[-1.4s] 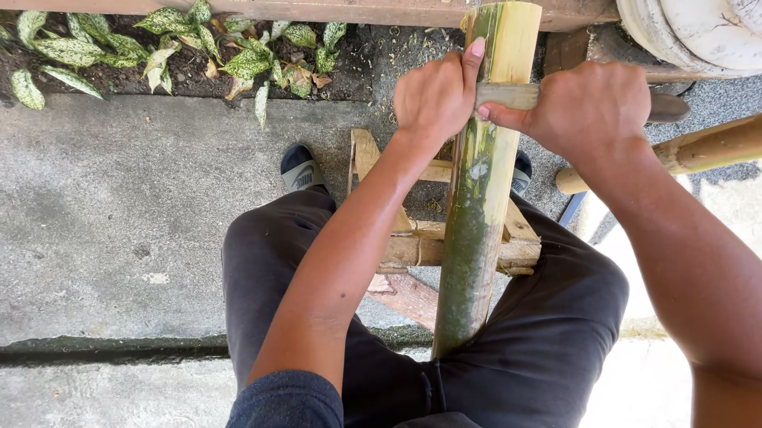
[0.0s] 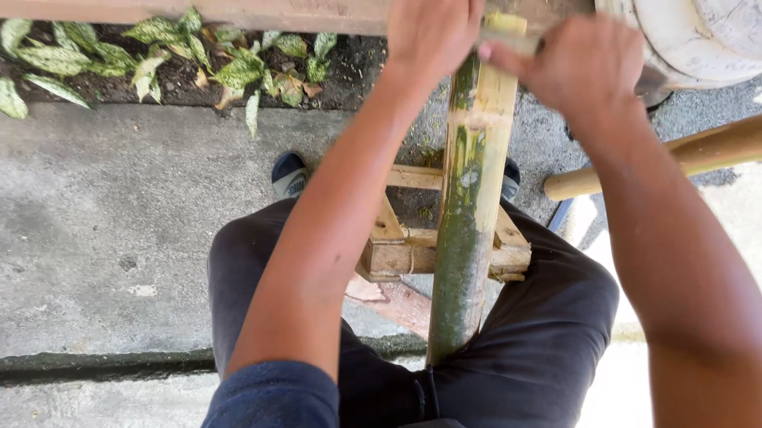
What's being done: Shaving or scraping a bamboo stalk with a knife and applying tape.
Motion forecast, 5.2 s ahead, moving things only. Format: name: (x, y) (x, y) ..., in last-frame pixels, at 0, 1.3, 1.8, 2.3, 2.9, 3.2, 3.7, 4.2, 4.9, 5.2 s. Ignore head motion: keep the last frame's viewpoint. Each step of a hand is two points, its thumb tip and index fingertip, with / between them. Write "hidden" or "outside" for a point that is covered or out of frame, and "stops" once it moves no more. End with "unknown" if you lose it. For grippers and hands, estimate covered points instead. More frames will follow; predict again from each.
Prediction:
partly shaved green bamboo stalk: hidden hidden (438, 213) (425, 214) (431, 205) (437, 212) (419, 193) (441, 183) (386, 201) (386, 201)
knife with dark wooden handle: (536, 50) (529, 35) (585, 157) (579, 162) (530, 131) (523, 135) (545, 146) (549, 211) (516, 209) (496, 204)
right hand: (487, 62)/(551, 67) (493, 40)/(538, 74) (586, 155)/(552, 195) (562, 155)/(547, 188) (512, 134)/(513, 159) (507, 139)/(509, 163) (522, 153)/(525, 177) (522, 224)/(533, 250) (491, 227)/(501, 252) (483, 225)/(487, 242)

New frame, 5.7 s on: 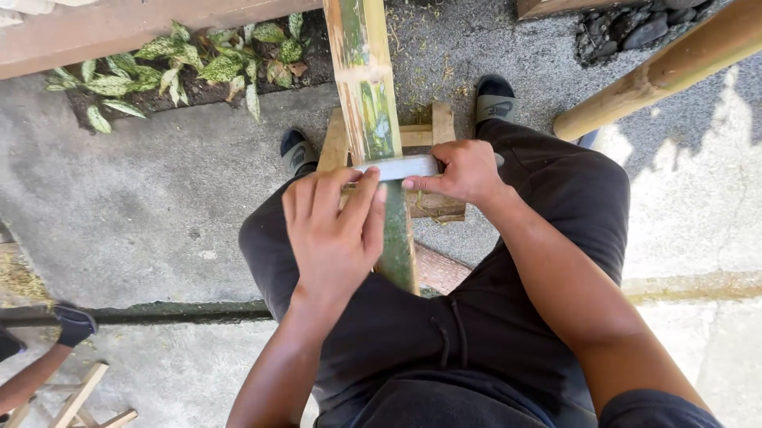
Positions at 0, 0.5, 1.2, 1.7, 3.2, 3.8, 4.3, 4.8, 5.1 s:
partly shaved green bamboo stalk: (376, 137) (376, 136) (370, 133) (367, 130) (343, 129) (339, 130) (338, 130) (340, 129) (346, 130)
knife with dark wooden handle: (423, 166) (431, 173) (435, 173) (436, 167) (434, 151) (435, 153) (433, 154) (430, 143) (434, 140)
left hand: (391, 204)/(376, 174) (393, 174)/(390, 175) (405, 139)/(369, 114) (409, 132)/(373, 112) (408, 125)/(365, 100) (410, 125)/(368, 100) (410, 123)/(368, 102) (409, 109)/(376, 111) (412, 104)/(377, 105)
right hand: (406, 188)/(449, 173) (410, 197)/(450, 177) (412, 194)/(448, 179) (412, 191)/(445, 173) (415, 178)/(449, 161) (415, 178)/(446, 164) (414, 179)/(444, 162) (410, 170)/(442, 155) (413, 165)/(445, 150)

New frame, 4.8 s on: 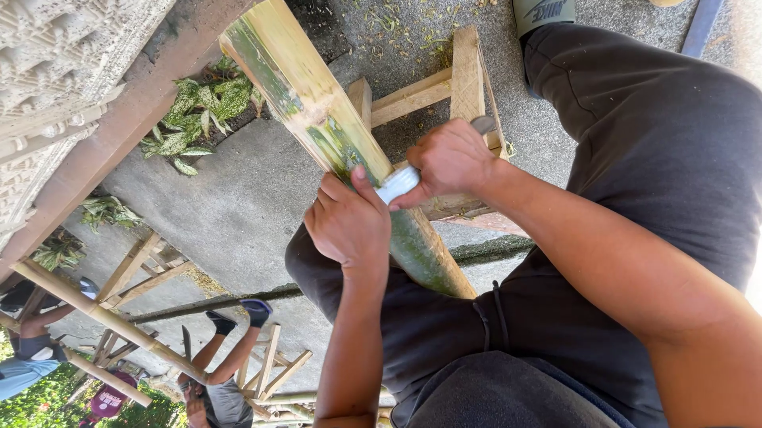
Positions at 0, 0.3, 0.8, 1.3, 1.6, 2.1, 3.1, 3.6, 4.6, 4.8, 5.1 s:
partly shaved green bamboo stalk: (343, 149) (348, 148) (355, 157) (362, 158) (366, 166) (365, 168) (369, 176) (357, 162) (359, 156) (361, 153) (361, 146)
knife with dark wooden handle: (407, 178) (408, 177) (406, 168) (399, 160) (401, 161) (396, 149) (388, 142) (418, 194) (417, 190) (413, 180) (422, 183)
left hand: (359, 168)/(331, 179) (359, 163)/(328, 177) (353, 156)/(311, 157) (344, 144)/(328, 169) (346, 141)/(284, 137) (338, 128)/(279, 118) (345, 99)/(261, 75) (379, 195)/(330, 179) (377, 181)/(333, 174) (373, 169)/(334, 164) (384, 175)/(335, 161)
right hand: (397, 215)/(434, 172) (396, 212)/(434, 168) (393, 209)/(432, 164) (386, 199)/(429, 156) (387, 198)/(428, 155) (379, 188)/(421, 147) (361, 177)/(412, 152) (407, 224)/(440, 182) (410, 221)/(439, 182) (404, 212)/(433, 173) (413, 212)/(447, 177)

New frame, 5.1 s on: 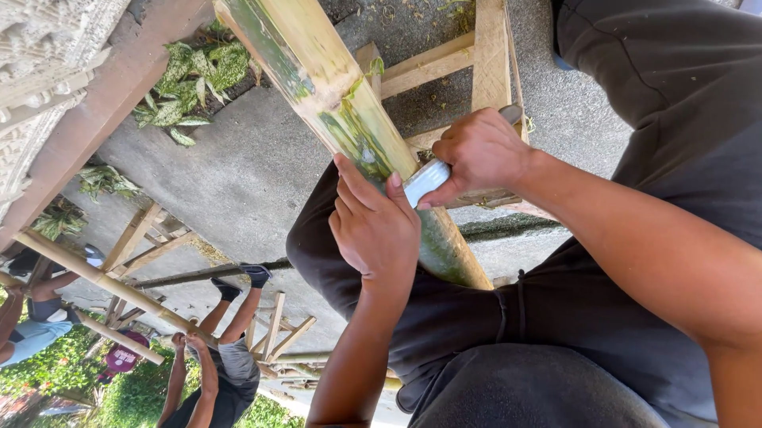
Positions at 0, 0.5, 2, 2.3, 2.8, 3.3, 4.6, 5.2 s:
partly shaved green bamboo stalk: (363, 137) (367, 132) (368, 143) (365, 135) (366, 139) (377, 150) (367, 145) (373, 139)
knife with dark wooden handle: (433, 176) (438, 178) (422, 166) (416, 149) (409, 132) (399, 112) (427, 171) (430, 164)
left hand: (390, 169)/(334, 154) (396, 170)/(340, 150) (367, 151)/(311, 138) (360, 134)/(285, 123) (349, 109)/(269, 95) (331, 85)/(251, 68) (376, 162)/(305, 149) (377, 142)/(302, 130)
right hand: (422, 207)/(460, 166) (430, 212)/(462, 168) (408, 206)/(451, 159) (401, 189)/(447, 141) (392, 173)/(438, 127) (377, 155)/(428, 112) (417, 206)/(457, 161) (413, 201)/(449, 155)

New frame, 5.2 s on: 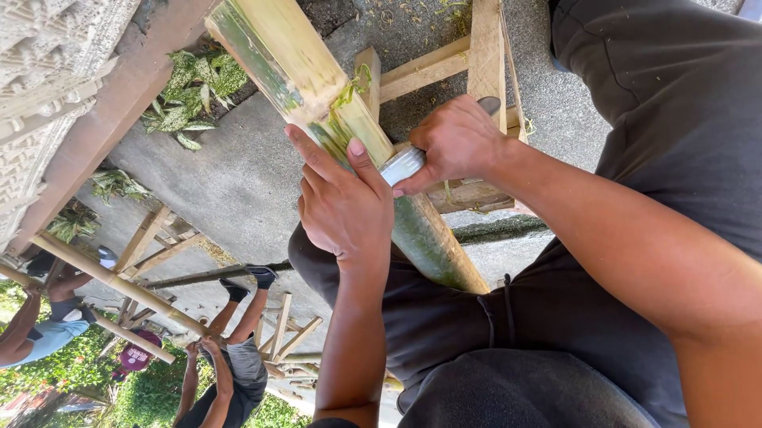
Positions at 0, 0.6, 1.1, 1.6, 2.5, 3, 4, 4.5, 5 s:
partly shaved green bamboo stalk: (351, 137) (374, 142) (361, 139) (360, 134) (372, 149) (369, 158) (375, 158) (384, 162) (367, 149)
knife with dark wooden handle: (411, 162) (397, 120) (406, 150) (410, 150) (396, 117) (398, 129) (397, 130) (396, 118) (403, 144)
left hand: (355, 140)/(282, 129) (330, 69)/(243, 60) (349, 124)/(260, 112) (340, 130)/(275, 117) (322, 67)/(243, 56) (336, 77)/(252, 59) (332, 105)/(256, 92) (350, 50)/(267, 36) (339, 132)/(270, 114)
right hand: (398, 199)/(434, 154) (375, 158)/(423, 122) (393, 184)/(436, 140) (395, 189)/(444, 145) (376, 155)/(425, 118) (379, 162)/(428, 132) (379, 167)/(424, 124) (369, 148)/(420, 127) (389, 180)/(436, 136)

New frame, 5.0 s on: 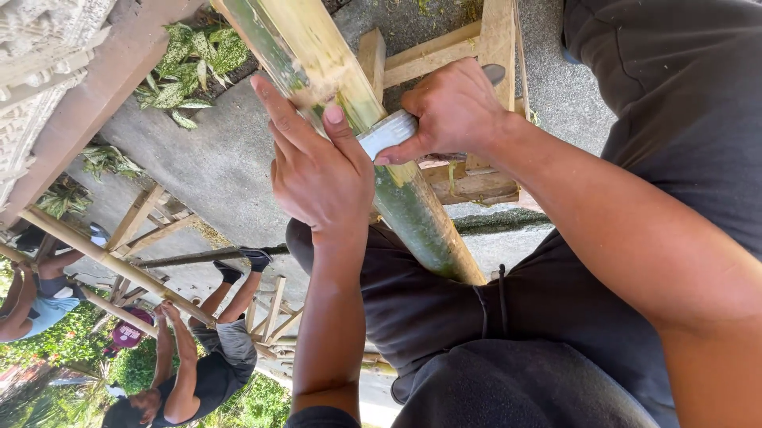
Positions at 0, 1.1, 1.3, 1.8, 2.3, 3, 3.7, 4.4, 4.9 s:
partly shaved green bamboo stalk: (360, 131) (364, 134) (370, 145) (376, 144) (338, 151) (370, 156) (385, 135) (391, 121) (397, 92)
knife with dark wooden handle: (398, 128) (399, 120) (393, 110) (394, 96) (387, 137) (375, 78) (394, 50) outside outside
left hand: (329, 111)/(254, 87) (326, 85)/(249, 75) (313, 74)/(237, 57) (332, 20)/(257, 19) (315, 133)/(275, 107) (292, 61)/(248, 34) (305, 18)/(245, 1) outside outside
right hand: (382, 167)/(433, 122) (380, 162)/(430, 115) (373, 151)/(423, 107) (367, 133)/(421, 106) (368, 169)/(416, 123) (357, 113)/(416, 52) (368, 95)/(438, 32) (350, 42)/outside unknown

